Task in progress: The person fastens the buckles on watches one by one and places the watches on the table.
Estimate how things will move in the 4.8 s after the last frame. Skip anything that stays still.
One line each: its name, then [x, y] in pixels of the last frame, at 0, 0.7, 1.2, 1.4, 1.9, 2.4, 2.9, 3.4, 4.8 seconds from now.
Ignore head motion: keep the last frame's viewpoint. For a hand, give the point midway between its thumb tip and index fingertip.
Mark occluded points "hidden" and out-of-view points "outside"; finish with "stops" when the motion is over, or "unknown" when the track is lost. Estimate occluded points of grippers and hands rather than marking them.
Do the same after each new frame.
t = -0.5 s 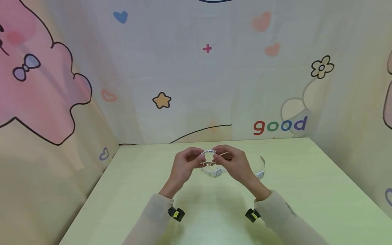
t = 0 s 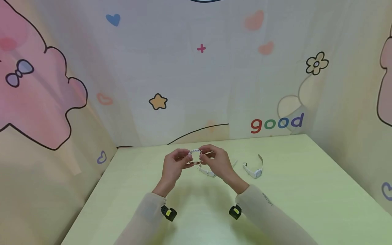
white watch with round gold case: [195, 158] [185, 161] [181, 169] [180, 172] [180, 176] [180, 179] stops
left hand: [194, 152] [183, 156] [179, 162] [179, 165] [179, 169] [179, 172] [178, 166] [183, 156] [205, 164]
right hand: [201, 151] [191, 154] [188, 162] [188, 165] [187, 168] [188, 171] [190, 166] [198, 159] [224, 162]

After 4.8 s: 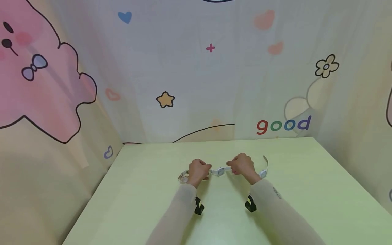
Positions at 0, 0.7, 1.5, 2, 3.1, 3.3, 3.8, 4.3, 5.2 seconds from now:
white watch with square face: [220, 171] [220, 172] [222, 174] [220, 167] [221, 163] [220, 162] stops
left hand: [210, 163] [210, 168] [215, 165] [215, 155] [218, 147] [217, 147] [216, 146] stops
right hand: [229, 162] [228, 166] [228, 166] [225, 154] [225, 146] [224, 145] [225, 145] [225, 147] [222, 148]

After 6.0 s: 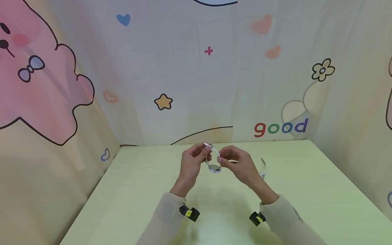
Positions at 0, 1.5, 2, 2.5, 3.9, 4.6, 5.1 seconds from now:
left hand: [212, 145] [214, 146] [215, 148] [216, 149] [218, 152] stops

